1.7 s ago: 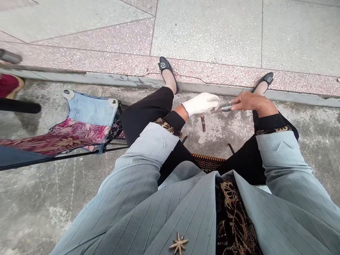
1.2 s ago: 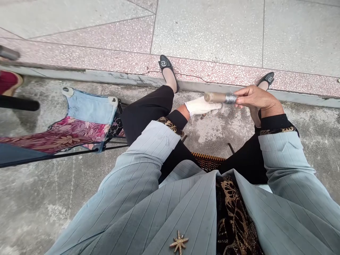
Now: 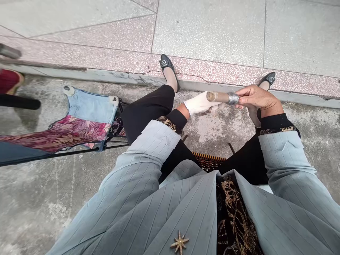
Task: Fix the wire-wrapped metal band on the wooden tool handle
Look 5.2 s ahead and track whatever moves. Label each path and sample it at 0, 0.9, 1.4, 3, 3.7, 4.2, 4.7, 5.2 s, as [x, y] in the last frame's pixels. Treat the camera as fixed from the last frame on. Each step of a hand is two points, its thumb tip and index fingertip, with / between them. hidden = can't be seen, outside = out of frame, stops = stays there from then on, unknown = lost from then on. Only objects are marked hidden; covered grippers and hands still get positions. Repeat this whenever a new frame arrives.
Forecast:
curved wooden handle with wire band: [240, 100] [232, 108] [243, 96] [240, 105] [246, 84] [234, 111] [238, 100] [235, 96]
left hand: [224, 101]/[222, 108] [217, 109]/[214, 111] [224, 104]/[222, 110] [225, 105]/[226, 109] [224, 99]/[228, 101] [218, 108]/[216, 113] [219, 103]/[219, 107] [223, 111]/[221, 116]
right hand: [237, 104]/[233, 105] [227, 112]/[231, 113] [238, 98]/[236, 101] [237, 107]/[233, 110] [243, 72]/[241, 84] [229, 115]/[233, 115] [232, 103]/[230, 104] [230, 98]/[234, 99]

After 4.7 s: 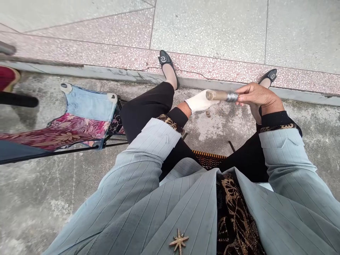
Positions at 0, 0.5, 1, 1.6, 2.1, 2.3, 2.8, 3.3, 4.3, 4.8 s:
curved wooden handle with wire band: [239, 98] [235, 94] [232, 107] [236, 88] [239, 102] [244, 90] [237, 90] [232, 108] [234, 97] [230, 122]
left hand: [219, 101]/[219, 105] [223, 108]/[222, 114] [216, 100]/[216, 103] [225, 111]/[223, 115] unknown
right hand: [233, 101]/[231, 102] [230, 96]/[235, 96] [229, 111]/[228, 111] [228, 90]/[233, 93] [235, 106]/[232, 105] [240, 91]/[237, 93] [230, 89]/[233, 94] [228, 112]/[230, 112] [236, 94]/[231, 98] [231, 120]/[228, 119]

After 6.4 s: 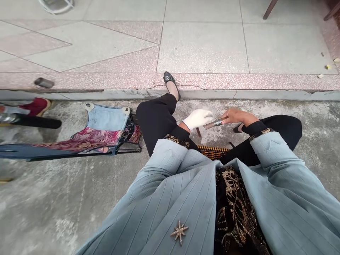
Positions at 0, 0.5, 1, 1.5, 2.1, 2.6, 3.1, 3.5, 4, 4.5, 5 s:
curved wooden handle with wire band: [224, 121] [224, 106] [223, 115] [226, 126] [227, 105] [224, 123] [229, 109] [224, 109] [225, 124] [229, 107] [225, 113]
left hand: [210, 118]/[211, 119] [213, 112]/[212, 118] [213, 122]/[210, 125] [212, 122]/[212, 125] [215, 120]/[213, 124] [213, 123]/[211, 127] [215, 116]/[214, 121] [215, 122]/[211, 126] [215, 124]/[213, 127] [219, 113]/[217, 121] [218, 121]/[214, 125]
right hand: [221, 124]/[223, 125] [219, 107]/[220, 110] [220, 117]/[222, 118] [225, 131]/[226, 129] [221, 102]/[223, 106] [223, 124]/[227, 125] [226, 111]/[226, 113] [220, 111]/[224, 113] [223, 127]/[227, 128] [224, 105]/[225, 110] [223, 115]/[226, 116]

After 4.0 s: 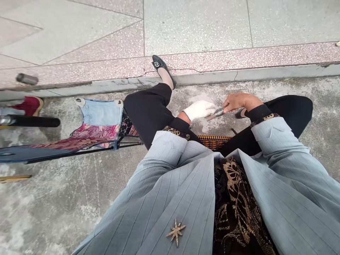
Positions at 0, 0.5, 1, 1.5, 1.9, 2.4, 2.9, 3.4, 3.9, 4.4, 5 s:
curved wooden handle with wire band: [225, 110] [229, 90] [224, 98] [227, 111] [230, 85] [224, 79] [223, 106] [224, 85] [226, 107] [226, 84] [227, 111]
left hand: [214, 111]/[212, 114] [218, 98]/[216, 107] [218, 108]/[213, 112] [214, 105]/[210, 109] [218, 103]/[215, 108] [214, 104]/[212, 109] [208, 98]/[207, 102] [218, 104]/[213, 109] [215, 104]/[210, 107] [216, 99]/[213, 106] [216, 110]/[210, 114]
right hand: [223, 114]/[228, 114] [224, 89]/[226, 94] [224, 100]/[226, 101] [226, 115]/[229, 115] [224, 86]/[225, 89] [220, 83]/[223, 84] [222, 111]/[222, 111] [217, 86]/[220, 88] [224, 112]/[222, 112] [218, 82]/[219, 86] [225, 114]/[228, 114]

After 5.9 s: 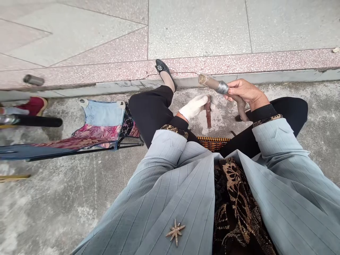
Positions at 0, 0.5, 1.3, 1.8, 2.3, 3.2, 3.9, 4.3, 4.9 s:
curved wooden handle with wire band: [229, 91] [225, 99] [204, 106] stops
straight reddish-brown stick: [208, 113] [205, 107] [207, 96] [211, 99] [208, 97] [209, 103] [209, 101] [209, 101] [224, 43]
left hand: [209, 92]/[213, 103] [192, 78]/[200, 84] [182, 77]/[192, 75] [183, 78]/[194, 80] [195, 82]/[201, 82] [196, 85]/[196, 85] [201, 87]/[200, 89] [202, 84]/[203, 82] [217, 72]/[220, 72]
right hand: [223, 92]/[222, 94] [222, 103]/[219, 103] [217, 111]/[217, 111] [207, 98]/[212, 105] [208, 99]/[212, 103] [211, 98]/[211, 106] [210, 97]/[211, 103] [210, 97]/[212, 103] [220, 62]/[213, 56]

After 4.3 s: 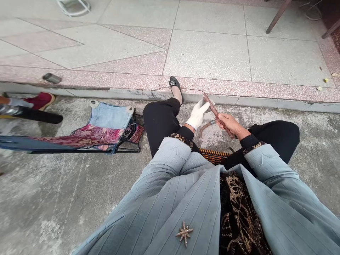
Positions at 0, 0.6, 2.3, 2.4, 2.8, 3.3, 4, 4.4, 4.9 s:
straight reddish-brown stick: [218, 116] [233, 88] [247, 100] [245, 105] [241, 92] [240, 92] [236, 112] [232, 106] [234, 103]
left hand: [210, 102]/[210, 100] [224, 94]/[226, 94] [225, 101]/[223, 105] [222, 101]/[221, 104] [225, 96]/[223, 100] [222, 102]/[221, 105] [216, 105]/[218, 105] [216, 101]/[217, 105] [214, 116]/[211, 120]
right hand: [215, 114]/[216, 119] [227, 86]/[222, 81] [230, 99]/[231, 100] [227, 110]/[228, 110] [234, 90]/[231, 95] [234, 85]/[236, 95] [225, 116]/[226, 119] [225, 108]/[221, 110] [220, 101]/[222, 103]

